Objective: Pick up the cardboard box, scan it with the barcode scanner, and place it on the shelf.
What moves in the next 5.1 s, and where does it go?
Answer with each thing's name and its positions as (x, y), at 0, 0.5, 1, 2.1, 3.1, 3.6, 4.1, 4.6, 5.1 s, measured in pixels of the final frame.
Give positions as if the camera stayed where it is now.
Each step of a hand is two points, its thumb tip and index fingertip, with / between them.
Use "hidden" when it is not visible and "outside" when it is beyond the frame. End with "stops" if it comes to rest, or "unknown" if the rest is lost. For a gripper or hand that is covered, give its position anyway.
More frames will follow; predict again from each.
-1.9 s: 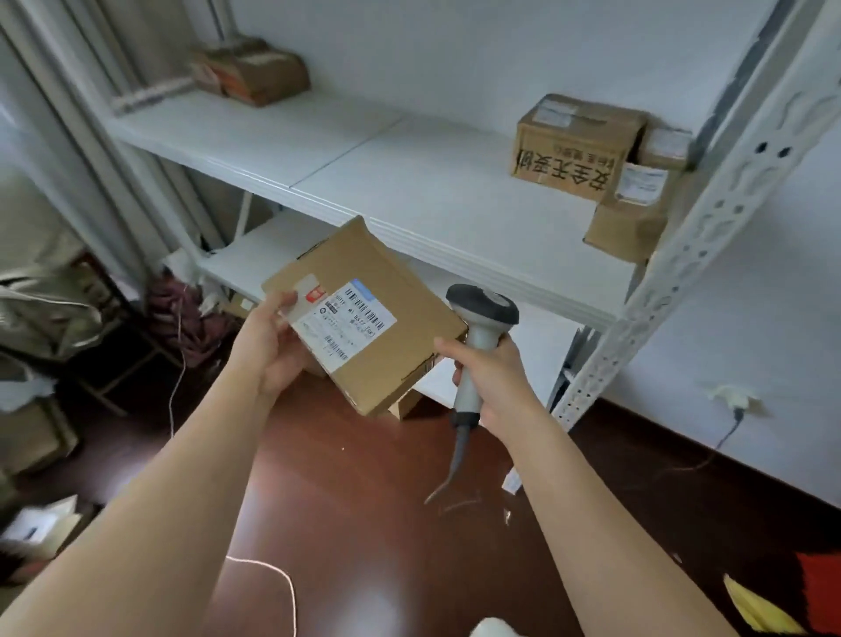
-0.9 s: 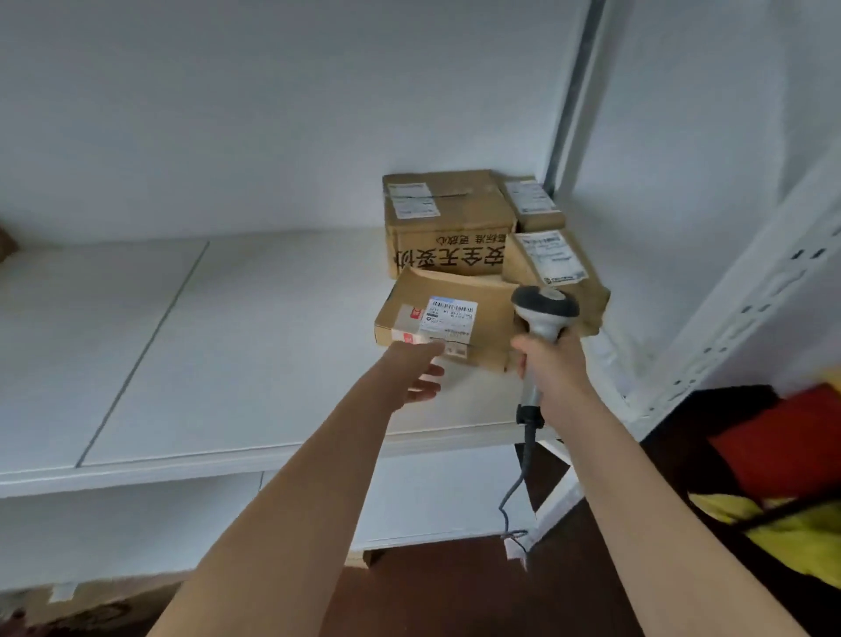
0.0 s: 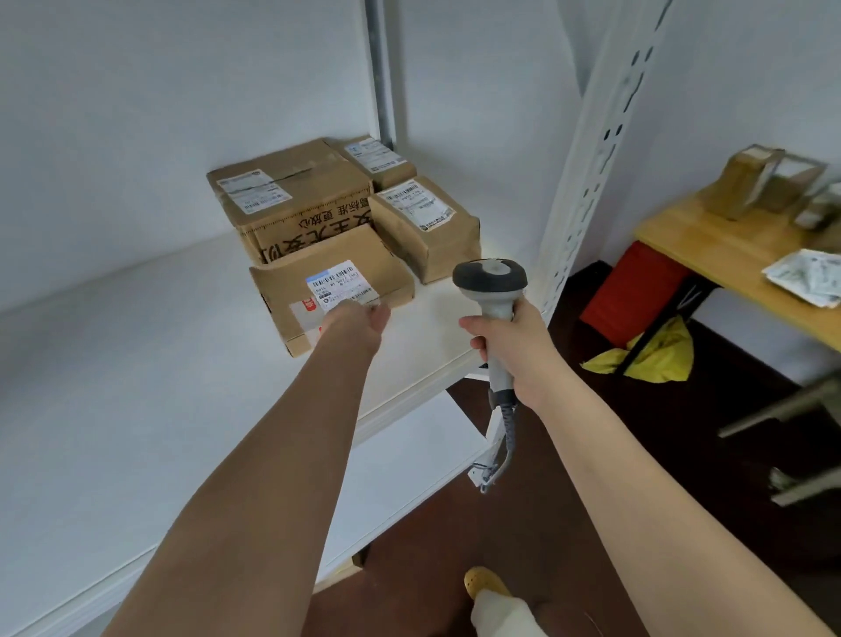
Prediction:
gray handheld barcode scanner: (495, 309) (573, 318) (822, 265) outside outside (832, 161) (823, 164) outside outside
flat cardboard box with red-marked tape: (331, 286) (349, 279) stops
small cardboard box with yellow tape: (738, 181) (738, 181) (738, 181) (738, 181) (742, 176) (720, 220) (725, 219) (739, 221) (736, 224)
left hand: (363, 307)/(362, 293) (477, 338)/(493, 319) (683, 292)/(703, 285) (810, 186)/(820, 186) (754, 175)/(732, 157) (714, 191)/(701, 200) (723, 205)/(681, 215) (755, 215)/(722, 225) (754, 222)/(725, 232)
right hand: (465, 320)/(477, 303) (537, 333)/(542, 320) (790, 285)/(781, 260) outside outside (815, 158)/(816, 161) (807, 159)/(810, 164) (832, 151)/(826, 159) outside

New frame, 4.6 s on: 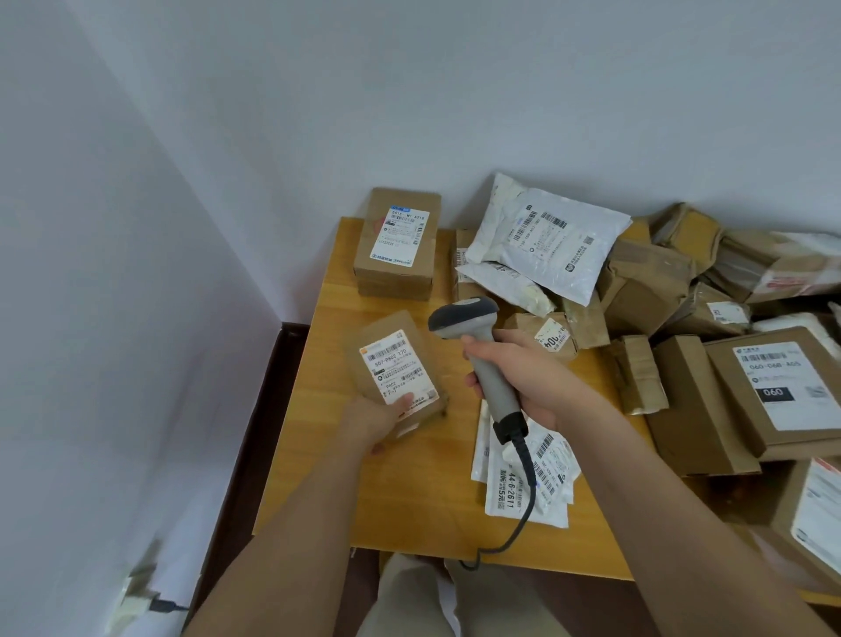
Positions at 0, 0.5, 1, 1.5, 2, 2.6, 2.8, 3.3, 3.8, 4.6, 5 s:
gray handheld barcode scanner: (478, 345) (498, 360) (519, 350) (506, 344) (382, 503) hidden hidden hidden hidden hidden hidden
small cardboard box with yellow tape: (397, 373) (396, 371) (397, 369) (391, 381) (271, 564) hidden hidden hidden hidden hidden hidden
left hand: (412, 394)/(380, 408) (416, 393)/(391, 406) (417, 392)/(377, 407) (402, 408)/(386, 411) (342, 605)/(297, 577) unknown
right hand: (457, 339)/(456, 346) (476, 357)/(473, 358) (494, 344)/(488, 351) (471, 344)/(475, 340) (356, 545)/(358, 518) unknown

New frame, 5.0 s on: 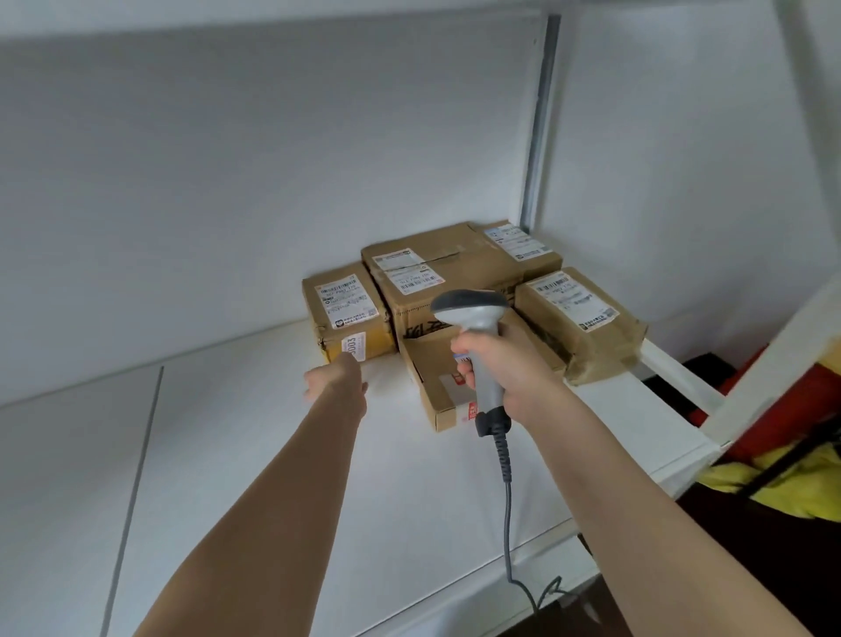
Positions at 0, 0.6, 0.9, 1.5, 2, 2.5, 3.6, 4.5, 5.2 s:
gray handheld barcode scanner: (480, 341) (819, 540) outside outside outside outside outside outside outside
left hand: (343, 364)/(337, 366) (597, 424)/(623, 430) outside outside outside outside outside outside outside
right hand: (449, 345)/(457, 345) (765, 521)/(774, 507) outside outside outside outside outside outside outside

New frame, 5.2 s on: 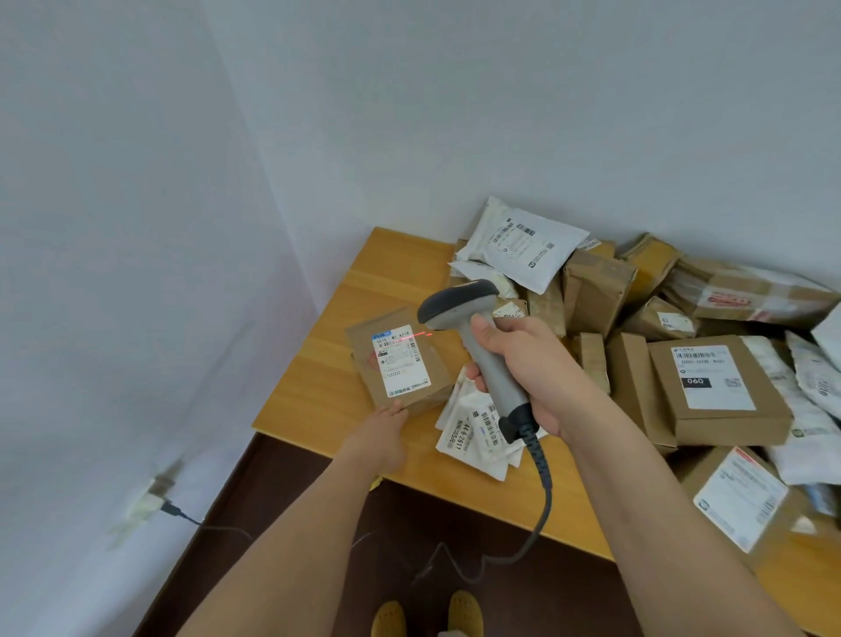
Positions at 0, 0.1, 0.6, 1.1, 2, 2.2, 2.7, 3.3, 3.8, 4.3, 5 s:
gray handheld barcode scanner: (480, 339) (477, 337) (483, 349) (461, 365) outside hidden hidden hidden hidden hidden hidden
cardboard box with blue-and-white label: (399, 360) (398, 360) (397, 361) (368, 373) outside hidden hidden hidden hidden hidden hidden
left hand: (394, 444)/(406, 402) (390, 443)/(406, 402) (387, 392)/(354, 404) (350, 413)/(355, 416) outside unknown
right hand: (467, 315)/(461, 333) (465, 312)/(457, 330) (456, 335)/(457, 344) (430, 372)/(442, 359) outside unknown

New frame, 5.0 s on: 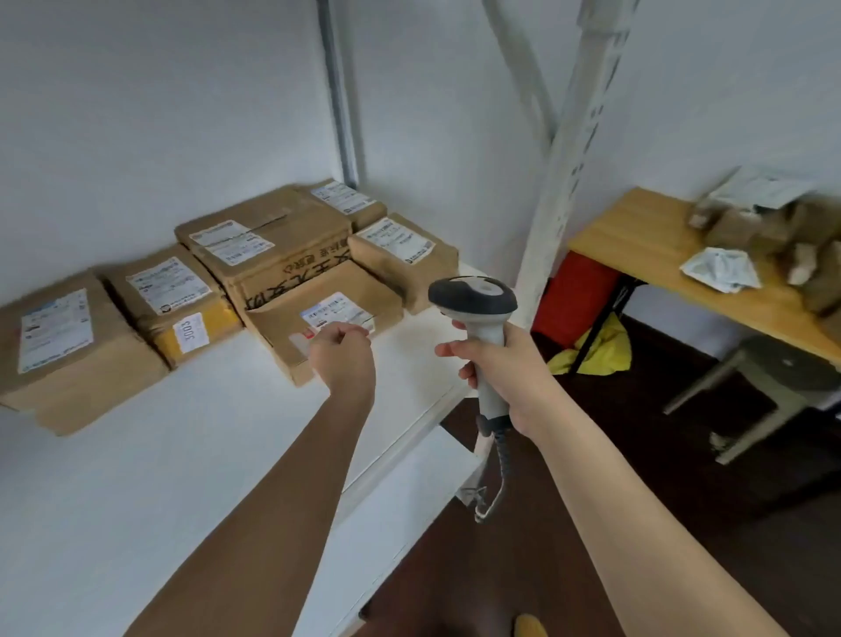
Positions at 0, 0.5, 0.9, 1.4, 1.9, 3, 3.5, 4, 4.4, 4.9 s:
gray handheld barcode scanner: (482, 331) outside outside outside outside outside outside outside outside outside
cardboard box with red-and-white label: outside outside outside outside outside outside outside outside outside (840, 312)
left hand: (353, 345)/(366, 333) (735, 302)/(762, 302) (811, 312)/(833, 315) outside outside outside/(829, 336) outside/(836, 335) outside/(837, 332) outside/(839, 330) outside/(830, 322)
right hand: (444, 339)/(450, 326) outside outside outside outside outside outside outside outside outside

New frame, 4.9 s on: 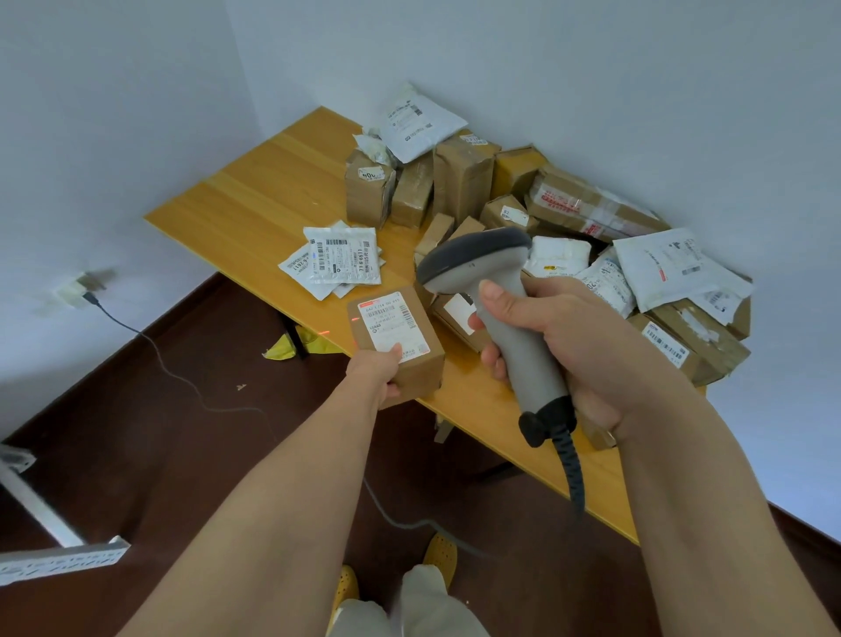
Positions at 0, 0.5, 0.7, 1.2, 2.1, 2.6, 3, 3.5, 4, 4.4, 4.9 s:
gray handheld barcode scanner: (503, 310) (369, 323) (212, 324) outside hidden hidden hidden hidden hidden hidden hidden
cardboard box with red-and-white label: (396, 338) (313, 344) (161, 361) outside hidden hidden hidden hidden hidden hidden hidden
left hand: (399, 347)/(382, 353) (306, 359)/(294, 367) (145, 383)/(144, 398) outside unknown
right hand: (470, 286)/(466, 303) (328, 301)/(330, 314) (143, 341)/(163, 334) outside unknown

